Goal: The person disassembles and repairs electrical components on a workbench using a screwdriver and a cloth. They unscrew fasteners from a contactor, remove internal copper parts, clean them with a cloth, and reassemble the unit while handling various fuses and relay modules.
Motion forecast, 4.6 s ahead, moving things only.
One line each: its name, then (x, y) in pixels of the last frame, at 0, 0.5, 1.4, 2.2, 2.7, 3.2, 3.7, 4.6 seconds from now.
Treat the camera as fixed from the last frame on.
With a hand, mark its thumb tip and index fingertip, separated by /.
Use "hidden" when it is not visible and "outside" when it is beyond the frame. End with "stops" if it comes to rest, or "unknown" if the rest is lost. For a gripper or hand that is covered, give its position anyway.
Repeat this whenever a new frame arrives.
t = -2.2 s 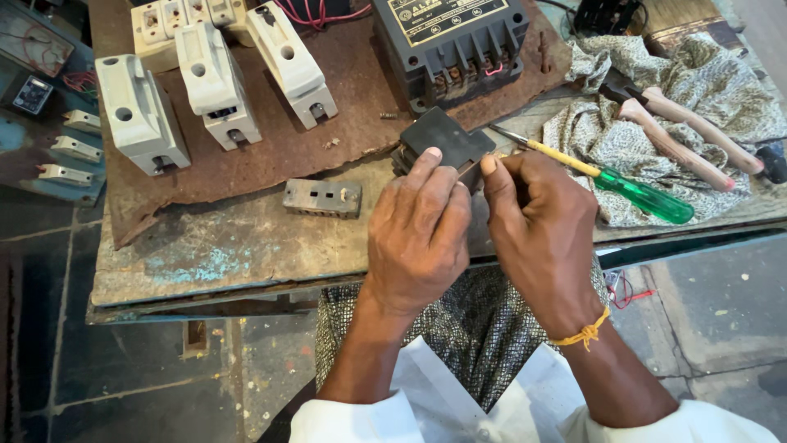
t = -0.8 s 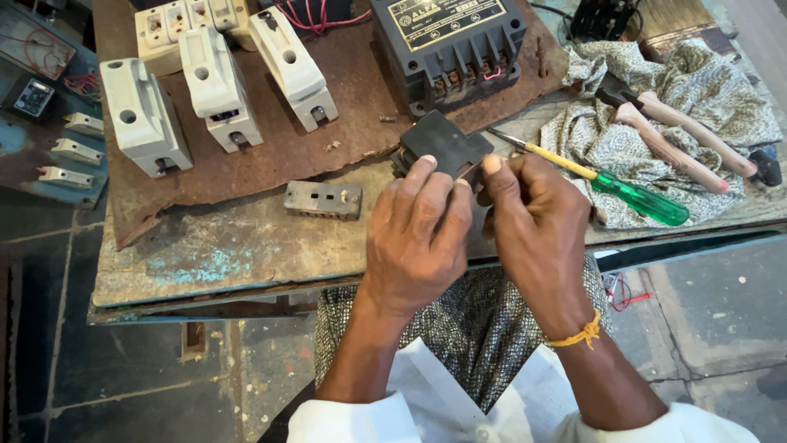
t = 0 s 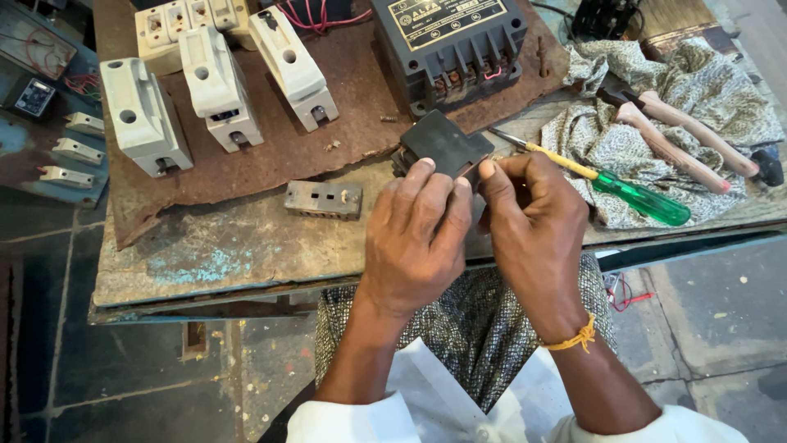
black contactor body: (439, 150) (441, 149) (439, 149) (438, 152) (438, 156) (443, 160) (437, 169) (437, 169)
rusty metal base plate: (470, 172) (468, 172) (469, 175) (470, 176) (468, 184) (468, 197) (446, 209) (446, 209)
left hand: (468, 202)/(463, 184) (462, 202)/(459, 186) (456, 205)/(456, 190) (459, 205)/(458, 187) (456, 199)/(449, 194) (446, 209)/(443, 199) (374, 177)/(371, 177) (342, 146)/(343, 129)
right hand: (488, 165)/(488, 177) (488, 169)/(494, 171) (529, 196)/(539, 186) (503, 133)/(511, 128) (491, 134)/(491, 140) (494, 148)/(498, 151) (494, 130)/(502, 132) (382, 123)/(386, 105)

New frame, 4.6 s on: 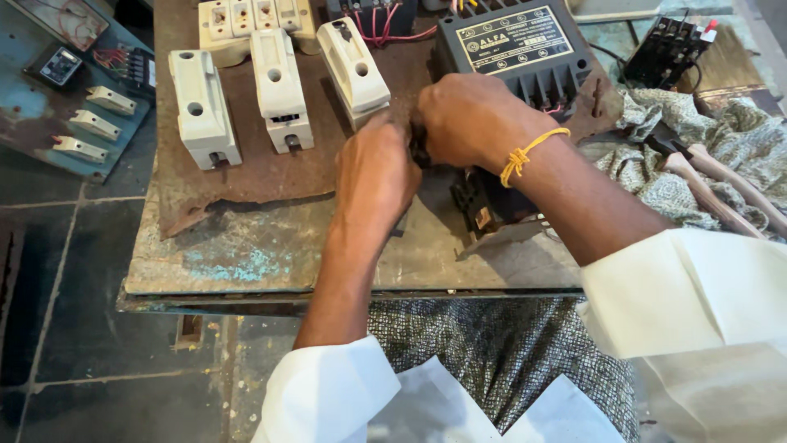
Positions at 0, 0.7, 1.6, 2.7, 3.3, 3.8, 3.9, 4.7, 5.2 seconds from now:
black contactor body: (494, 203) (494, 203) (504, 174) (514, 173) (525, 174) (526, 178) stops
rusty metal base plate: (504, 237) (504, 237) (514, 204) (523, 195) (536, 203) (533, 214) (533, 216) stops
left hand: (399, 157)/(401, 141) (445, 200)/(434, 140) (529, 212)/(494, 132) (539, 206)/(502, 132) (547, 213)/(508, 136) (548, 218)/(501, 135) (547, 220)/(500, 135) stops
right hand: (440, 141)/(446, 124) (599, 136)/(602, 137) (538, 234)/(540, 227) (539, 233)/(545, 242) (546, 227)/(548, 232) (552, 226)/(553, 227) (551, 224)/(559, 221) (549, 226)/(546, 224) (551, 227)/(550, 221)

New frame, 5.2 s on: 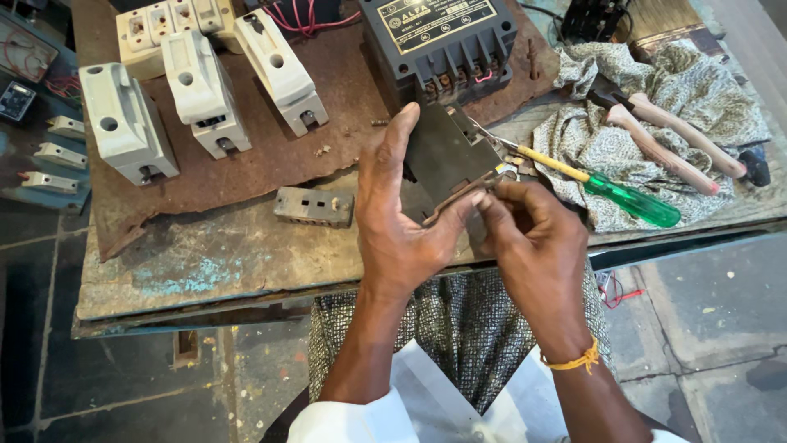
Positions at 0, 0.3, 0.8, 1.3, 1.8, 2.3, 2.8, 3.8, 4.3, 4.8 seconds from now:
black contactor body: (448, 153) (446, 152) (442, 146) (440, 161) (318, 225) (314, 233) (350, 229) (425, 162) stops
rusty metal base plate: (460, 196) (459, 195) (459, 186) (445, 199) (288, 258) (242, 274) (301, 266) (459, 200) (564, 125) (564, 144)
small metal screw: hidden hidden hidden (492, 189) (440, 170) (390, 152) (341, 134) stops
left hand: (479, 195)/(408, 114) (478, 194)/(407, 114) (475, 189)/(400, 112) (471, 195)/(397, 112) (342, 257)/(255, 208) (333, 270)/(248, 216) (378, 256)/(298, 205) (442, 174)/(405, 122) (458, 193)/(404, 125) (449, 192)/(406, 121)
right hand: (490, 198)/(491, 192) (487, 198)/(490, 198) (486, 197)/(490, 194) (498, 199)/(501, 191) (372, 162)/(381, 144) (336, 146)/(340, 140) (433, 157)/(435, 147) (439, 236)/(490, 158) (537, 147)/(615, 86) (548, 158)/(612, 121)

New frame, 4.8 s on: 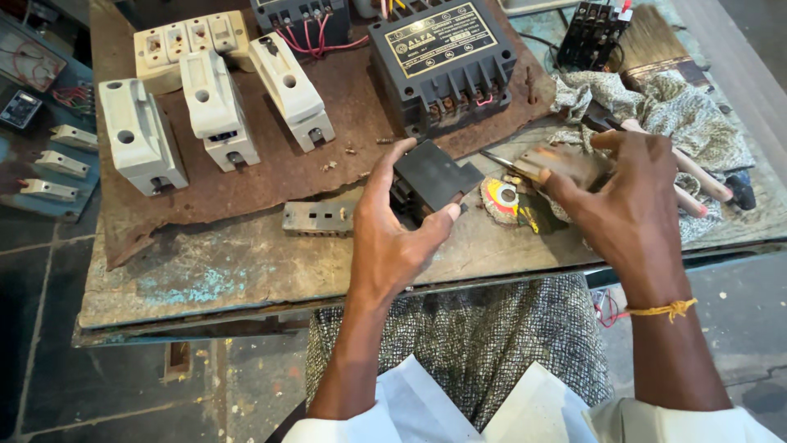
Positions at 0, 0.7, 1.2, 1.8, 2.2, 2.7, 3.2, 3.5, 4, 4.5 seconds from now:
black contactor body: (433, 180) (435, 180) (432, 181) (431, 182) (431, 181) (429, 181) (427, 183) (429, 181) (448, 186) (445, 185)
left hand: (455, 210)/(414, 141) (455, 209)/(416, 140) (452, 213)/(414, 142) (452, 212)/(414, 145) (451, 212)/(416, 143) (449, 212)/(407, 143) (455, 203)/(407, 149) (447, 195)/(427, 157) (443, 175)/(437, 168) (447, 180)/(435, 150)
right hand: (547, 179)/(607, 146) (496, 209)/(495, 191) (522, 209)/(507, 198) (533, 206)/(514, 204) (558, 213)/(565, 201) (521, 217)/(526, 202) (567, 197)/(566, 193) (511, 230)/(517, 203) (453, 247)/(486, 182) (463, 242)/(494, 175)

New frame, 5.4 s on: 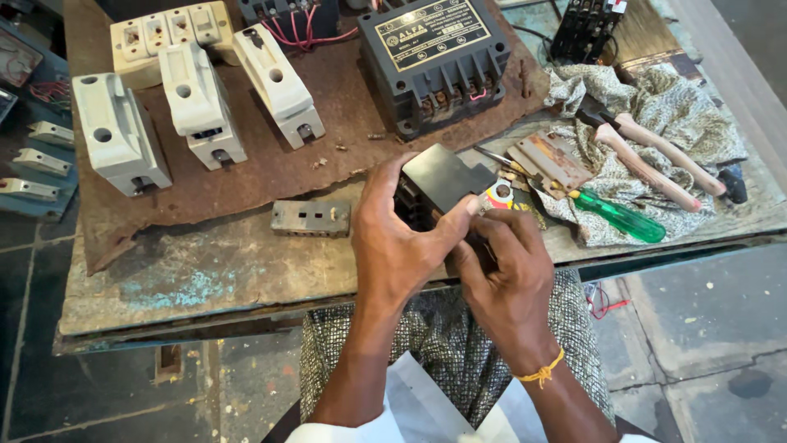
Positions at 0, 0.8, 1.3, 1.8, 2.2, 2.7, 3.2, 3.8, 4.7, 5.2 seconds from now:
black contactor body: (443, 191) (438, 183) (435, 187) (440, 193) (444, 193) (446, 187) (444, 184) (443, 186) (434, 200) (425, 190)
green-handled yellow screwdriver: (575, 196) (575, 196) (575, 196) (582, 199) (623, 210) (608, 207) (602, 216) (593, 217) (585, 231) (596, 241)
left hand: (472, 200)/(428, 156) (443, 189)/(425, 144) (451, 190)/(416, 147) (440, 177)/(428, 134) (440, 163)/(440, 119) (468, 201)/(451, 142) (485, 186)/(446, 137) (485, 190)/(450, 135) (436, 167)/(445, 152) (388, 132)/(432, 143)
right hand: (458, 242)/(473, 221) (459, 230)/(483, 211) (497, 204)/(504, 183) (598, 222)/(618, 206) (646, 234)/(651, 209) (632, 230)/(634, 204) (635, 237)/(633, 220) (612, 228)/(606, 217) (611, 244)/(595, 218) (618, 253)/(599, 227)

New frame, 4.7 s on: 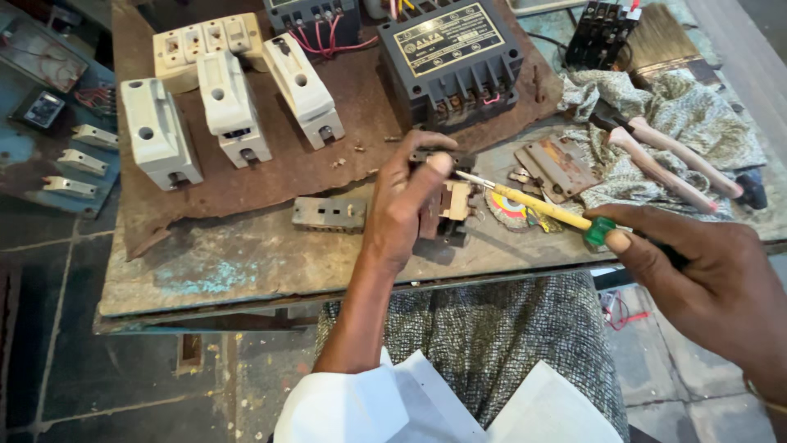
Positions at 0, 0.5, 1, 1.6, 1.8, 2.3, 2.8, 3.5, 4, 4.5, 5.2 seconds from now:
black contactor body: (443, 194) (435, 186) (445, 192) (449, 195) (451, 196) (452, 197) (457, 198) (459, 200) (453, 197) stops
green-handled yellow screwdriver: (590, 226) (601, 237) (600, 235) (603, 240) (606, 239) (605, 238) (595, 228) (581, 234) (590, 240) (631, 204) (603, 199)
left hand: (444, 162)/(454, 150) (399, 131)/(442, 142) (419, 144)/(447, 151) (431, 144)/(447, 152) (436, 144)/(449, 151) (439, 145)/(454, 153) (445, 151)/(464, 161) (451, 148)/(464, 163) (440, 148)/(455, 161) (429, 144)/(443, 151) (429, 146)/(445, 148)
right hand: (616, 240)/(601, 215) (623, 249)/(605, 225) (617, 250)/(607, 225) (627, 253)/(611, 232) (621, 253)/(613, 228) (612, 270)/(605, 219) (617, 256)/(598, 214) (591, 252)/(592, 239) (592, 266)/(611, 255) (630, 228)/(648, 222) (601, 220)/(620, 213)

